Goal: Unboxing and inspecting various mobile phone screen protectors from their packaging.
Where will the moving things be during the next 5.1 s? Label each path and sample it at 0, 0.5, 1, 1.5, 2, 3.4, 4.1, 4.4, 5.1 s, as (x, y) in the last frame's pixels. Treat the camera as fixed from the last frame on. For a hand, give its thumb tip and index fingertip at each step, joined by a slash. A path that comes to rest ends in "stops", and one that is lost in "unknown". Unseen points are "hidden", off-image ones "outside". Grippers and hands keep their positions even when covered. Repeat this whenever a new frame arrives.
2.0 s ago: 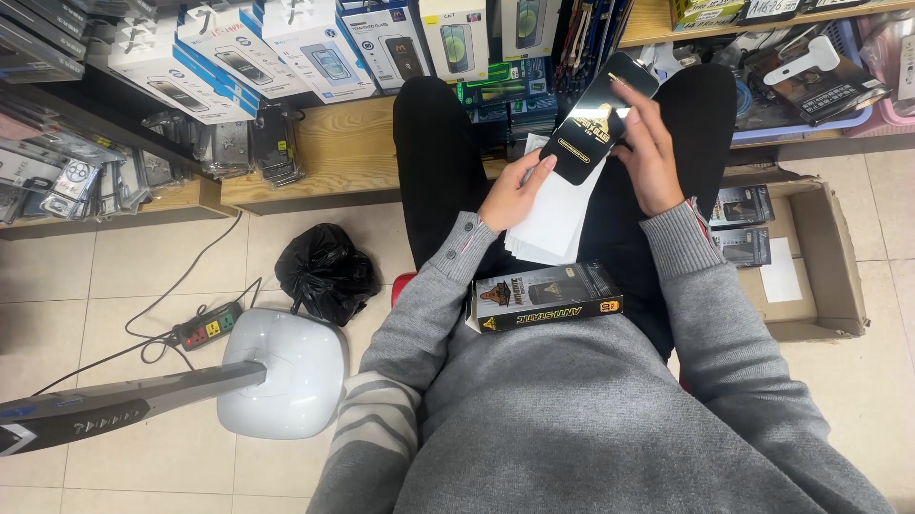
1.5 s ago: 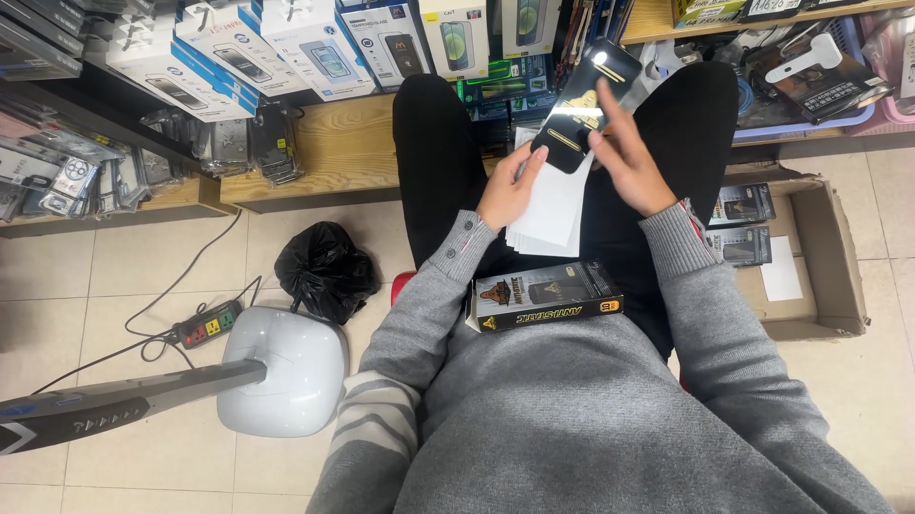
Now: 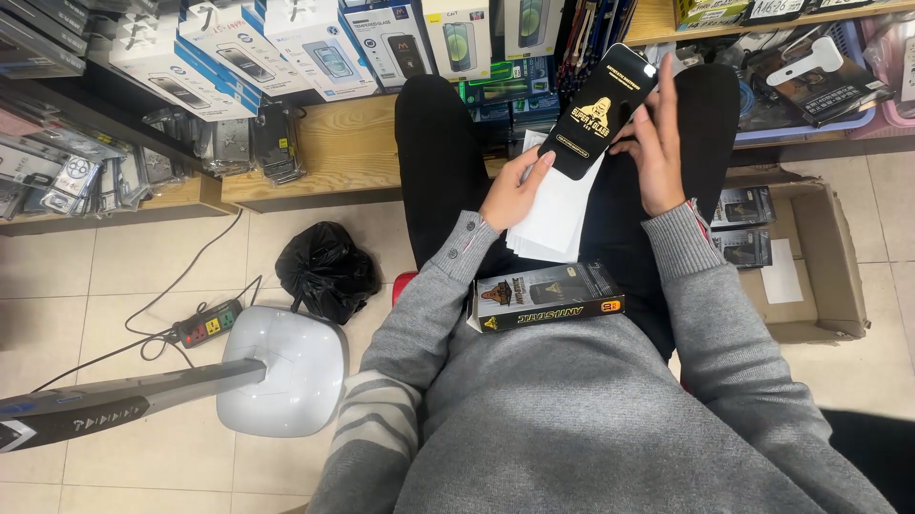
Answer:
black screen protector with gold logo: (599, 111) (565, 90) (594, 109) (585, 106) (583, 104) (657, 84) (639, 97) (651, 92) (627, 99)
white paper sleeve: (558, 198) (546, 184) (556, 199) stops
left hand: (550, 159)/(562, 150) (534, 142)/(539, 130) (553, 157)/(563, 145) (546, 153)/(559, 142) (546, 152)/(558, 142) (568, 168)/(571, 172) (560, 163)/(562, 169) stops
right hand: (640, 107)/(670, 59) (564, 171)/(550, 141) (620, 120)/(600, 99) (574, 161)/(561, 132) (613, 115)/(646, 63) (646, 100)/(644, 92) (627, 121)/(631, 110) (639, 118)/(641, 107) (625, 123)/(623, 116)

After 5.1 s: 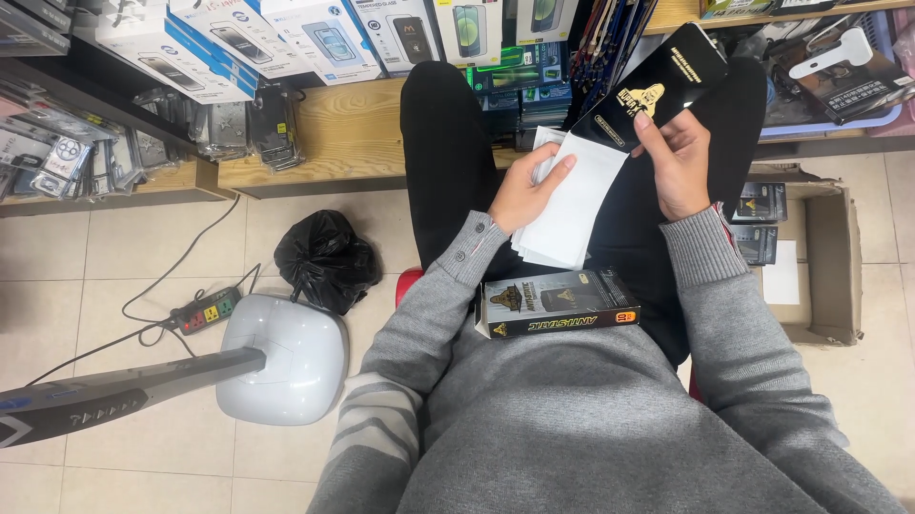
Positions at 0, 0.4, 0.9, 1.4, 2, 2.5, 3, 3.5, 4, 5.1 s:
black screen protector with gold logo: (648, 94) (631, 103) (622, 124) (605, 129) (597, 126) (589, 133) hidden hidden hidden hidden
stack of white sleeves: (550, 210) (552, 210) (552, 212) (550, 212) (550, 212) (550, 211) (553, 208) (555, 209) (487, 148) (458, 150)
white paper sleeve: (570, 198) (568, 198) (565, 202) (562, 200) (561, 199) (559, 196) (560, 193) (577, 167) (488, 98) (458, 106)
black and yellow Antistatic box: (559, 304) (559, 304) (559, 304) (559, 304) (559, 304) (559, 304) (559, 304) (559, 304) (556, 306) (523, 85)
left hand: (578, 162)/(578, 165) (576, 157)/(581, 159) (569, 163)/(577, 159) (565, 160)/(573, 155) (573, 157)/(576, 160) (573, 155)/(577, 160) (575, 152)/(576, 155) (563, 149)/(562, 158) (471, 95)/(471, 101) (433, 105)/(443, 114)
right hand: (644, 121)/(643, 113) (621, 127)/(627, 112) (650, 112)/(676, 72) (626, 125)/(641, 89) (610, 143)/(616, 106) (601, 158)/(600, 124) (603, 151)/(593, 138) (626, 131)/(631, 138) (602, 343)/(547, 287) (514, 86)/(530, 103)

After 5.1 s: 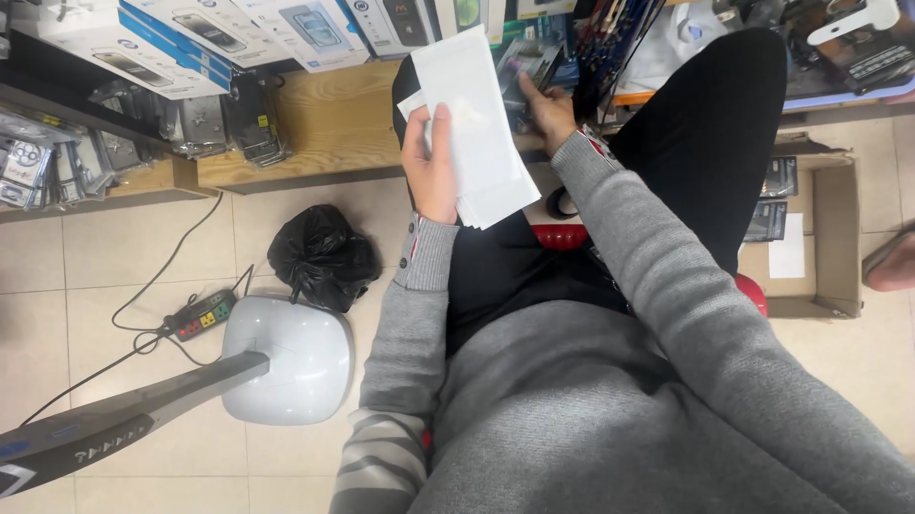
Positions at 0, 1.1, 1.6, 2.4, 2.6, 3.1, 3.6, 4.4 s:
stack of white sleeves: (469, 160) (494, 151) (509, 159) (526, 197) (525, 190) (533, 190) (550, 192) (557, 200)
white paper sleeve: (467, 111) (503, 112) (520, 117) (573, 168) (705, 89) (796, 251) (728, 308) hidden
white paper sleeve: hidden hidden hidden hidden (532, 195) (539, 195) (555, 197) (565, 207)
black and yellow Antistatic box: (526, 69) (525, 40) stops
left hand: (440, 112)/(450, 120) (484, 102)/(491, 105) (500, 105)/(507, 108) (548, 153)/(553, 155) (510, 141)/(525, 146) (515, 140)/(535, 143) (534, 138)/(549, 144) (552, 155)/(567, 134)
right hand: (519, 73)/(535, 89) (513, 88)/(517, 78) (527, 66)/(524, 61) (614, 127)/(608, 114) (766, 74)/(761, 66) (817, 268)/(821, 275) (725, 320)/(727, 321) (821, 97)/(805, 104)

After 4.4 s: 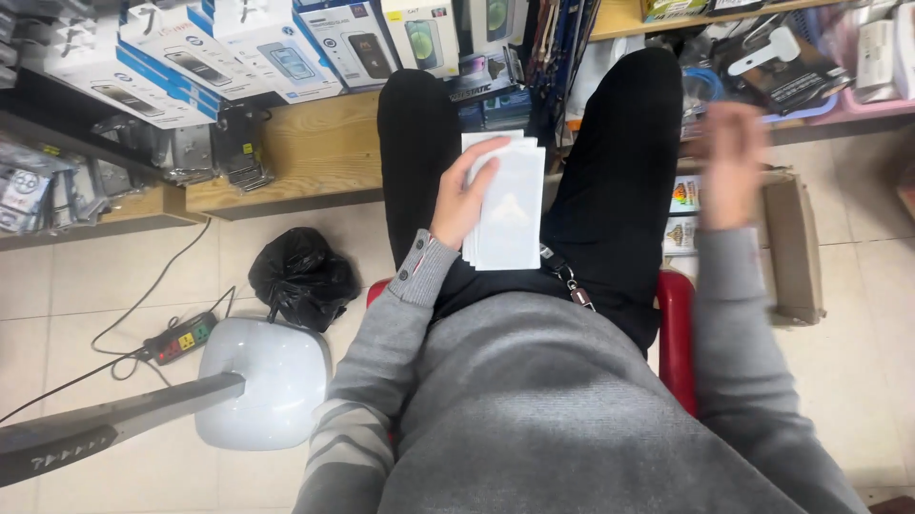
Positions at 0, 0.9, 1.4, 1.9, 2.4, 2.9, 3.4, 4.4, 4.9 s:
black screen protector with gold logo: hidden hidden hidden (575, 122) (577, 120) (622, 108) (560, 149) (551, 143) (539, 129)
stack of white sleeves: (502, 201) (503, 235) (502, 242) (505, 245) (505, 247) (504, 236) (505, 246) (507, 239) (506, 231)
white paper sleeve: (509, 207) (533, 168) (529, 179) (542, 175) (536, 183) (520, 170) (522, 194) (515, 178) (504, 168)
left hand: (494, 160)/(507, 143) (528, 182)/(522, 165) (530, 183)/(525, 172) (536, 195)/(527, 190) (535, 189)/(530, 199) (510, 175)/(519, 166) (527, 182)/(537, 189) (511, 178)/(523, 165) (499, 167)/(508, 153)
right hand: (719, 107)/(710, 114) (578, 126)/(577, 123) (565, 134)/(555, 140) (589, 118)/(580, 123) (577, 117)/(568, 127) (665, 97)/(632, 82) (586, 121)/(610, 80) (582, 124)/(581, 83) (524, 193)/(503, 157)

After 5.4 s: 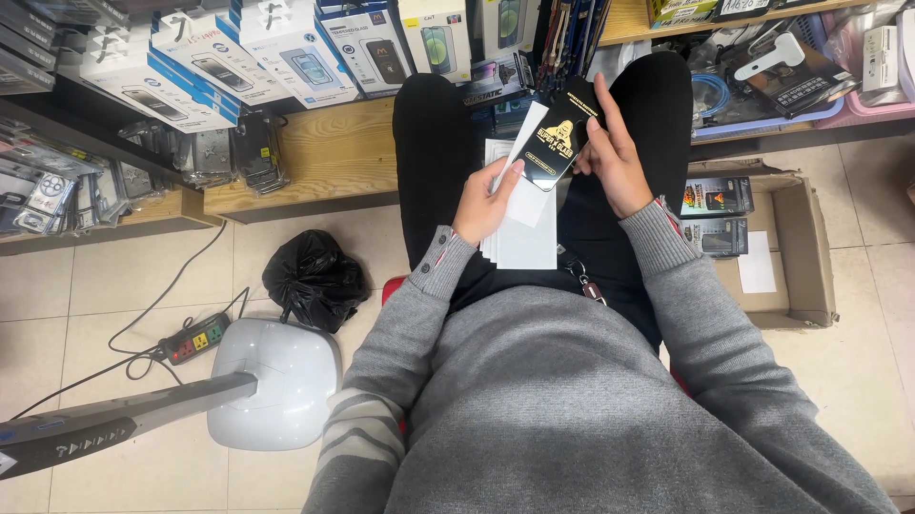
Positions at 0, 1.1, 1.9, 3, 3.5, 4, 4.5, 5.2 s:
black screen protector with gold logo: (559, 134) (546, 121) (554, 126) (564, 137) (559, 130) (559, 135) (544, 120) (554, 126)
right hand: (590, 122)/(600, 78) (572, 141)/(544, 146) (545, 162)/(534, 118) (565, 140)/(569, 92) (539, 180)/(520, 156) (582, 124)/(595, 78) (540, 188)/(520, 161) (588, 129)/(563, 114)

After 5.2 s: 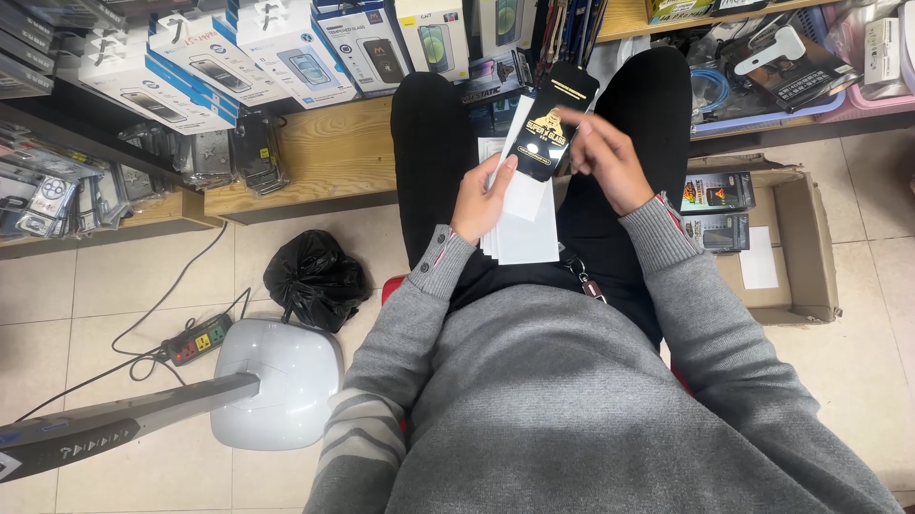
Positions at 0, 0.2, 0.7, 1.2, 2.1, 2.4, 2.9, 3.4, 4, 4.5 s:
black screen protector with gold logo: (552, 123) (557, 127) (541, 118) (542, 115) (556, 128) (551, 124) (564, 136) (558, 130) (556, 127) (542, 119)
right hand: (586, 126)/(560, 111) (596, 114)/(598, 73) (538, 181)/(523, 143) (539, 189)/(521, 165) (540, 157)/(542, 93) (540, 192)/(525, 152) (577, 125)/(582, 79) (537, 175)/(530, 118) (562, 142)/(560, 96) (537, 182)/(520, 146)

